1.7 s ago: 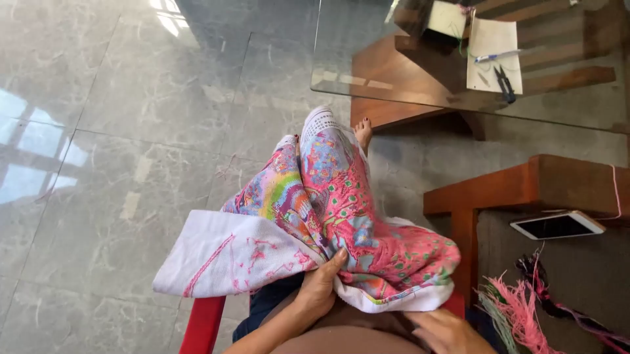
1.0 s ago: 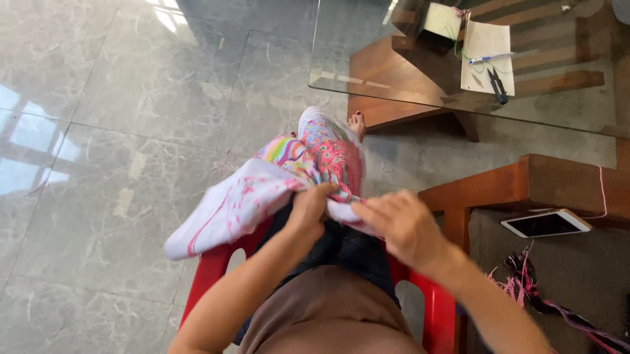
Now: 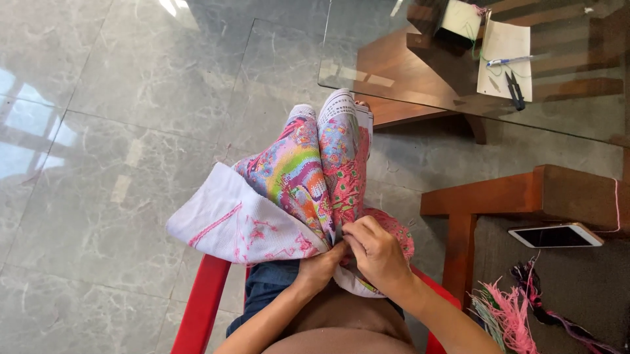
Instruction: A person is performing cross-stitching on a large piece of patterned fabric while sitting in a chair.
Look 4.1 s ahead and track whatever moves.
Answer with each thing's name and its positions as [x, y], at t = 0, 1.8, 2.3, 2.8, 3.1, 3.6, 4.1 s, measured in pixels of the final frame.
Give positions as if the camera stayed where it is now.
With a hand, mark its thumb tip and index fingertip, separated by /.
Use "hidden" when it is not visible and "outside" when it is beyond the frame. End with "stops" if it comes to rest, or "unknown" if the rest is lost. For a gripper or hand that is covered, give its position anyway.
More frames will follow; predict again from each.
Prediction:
patterned cross-stitch fabric: [305, 195] [316, 204] [319, 206] stops
needle with pink thread: [342, 234] hidden [481, 197] [351, 253] [348, 253] [347, 254] [345, 258]
left hand: [348, 240]/[342, 250] [335, 254]/[341, 246] [347, 261]/[358, 254] [341, 264]/[352, 256] stops

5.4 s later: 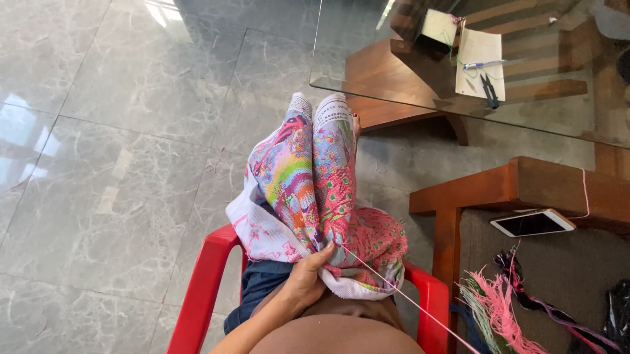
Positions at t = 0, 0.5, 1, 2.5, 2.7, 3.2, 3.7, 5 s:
needle with pink thread: [408, 298] [431, 299] [347, 245] [343, 245] [345, 245] [409, 254] [470, 237] [345, 247]
left hand: [334, 244]/[340, 237] [342, 252]/[340, 257] [339, 254]/[347, 248] [338, 252]/[346, 240] [342, 258]/[349, 249] [338, 248]/[351, 246] [335, 247]/[344, 239] [337, 253]/[343, 252]
right hand: outside [453, 352]/[445, 349] [357, 249]/[351, 240] [347, 244]/[345, 245] [350, 249]/[346, 242] [446, 286]/[413, 289] [606, 273]/[559, 221] [357, 251]/[349, 246]

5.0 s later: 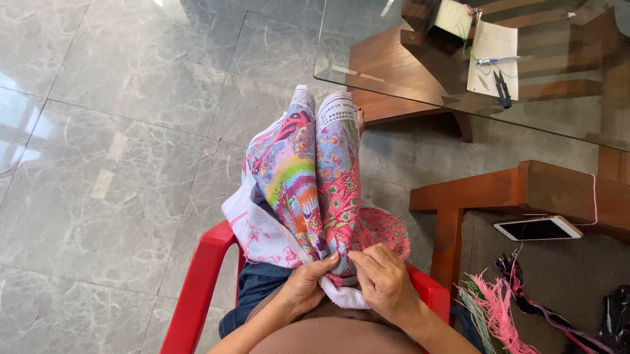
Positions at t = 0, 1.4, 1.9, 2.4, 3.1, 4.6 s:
needle with pink thread: [346, 254] [339, 267] [388, 286] [440, 307] [348, 258] [351, 258]
left hand: [337, 257]/[344, 255] [348, 275]/[351, 265] [339, 255]/[348, 249] [343, 260]/[353, 253] stops

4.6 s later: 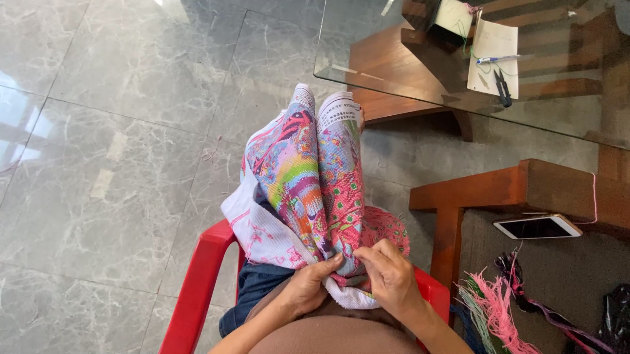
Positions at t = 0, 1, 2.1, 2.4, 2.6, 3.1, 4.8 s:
needle with pink thread: [352, 254] [349, 256] [458, 127] [426, 151] [361, 247] [353, 254] [337, 267]
left hand: [342, 257]/[353, 254] [342, 259]/[350, 257] [347, 268]/[353, 253] [342, 260]/[350, 255] [342, 261]/[351, 255] [342, 260]/[351, 257] [347, 273]/[349, 265]
right hand: [361, 256]/[356, 250] [355, 258]/[351, 251] outside/[561, 8] [474, 148]/[465, 147] [368, 260]/[357, 253] [360, 259]/[353, 253] [349, 268]/[341, 263]

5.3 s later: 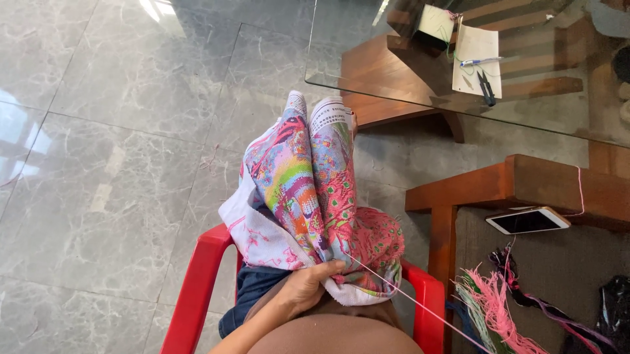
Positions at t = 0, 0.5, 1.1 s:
needle with pink thread: [382, 267] [441, 274] [342, 255]

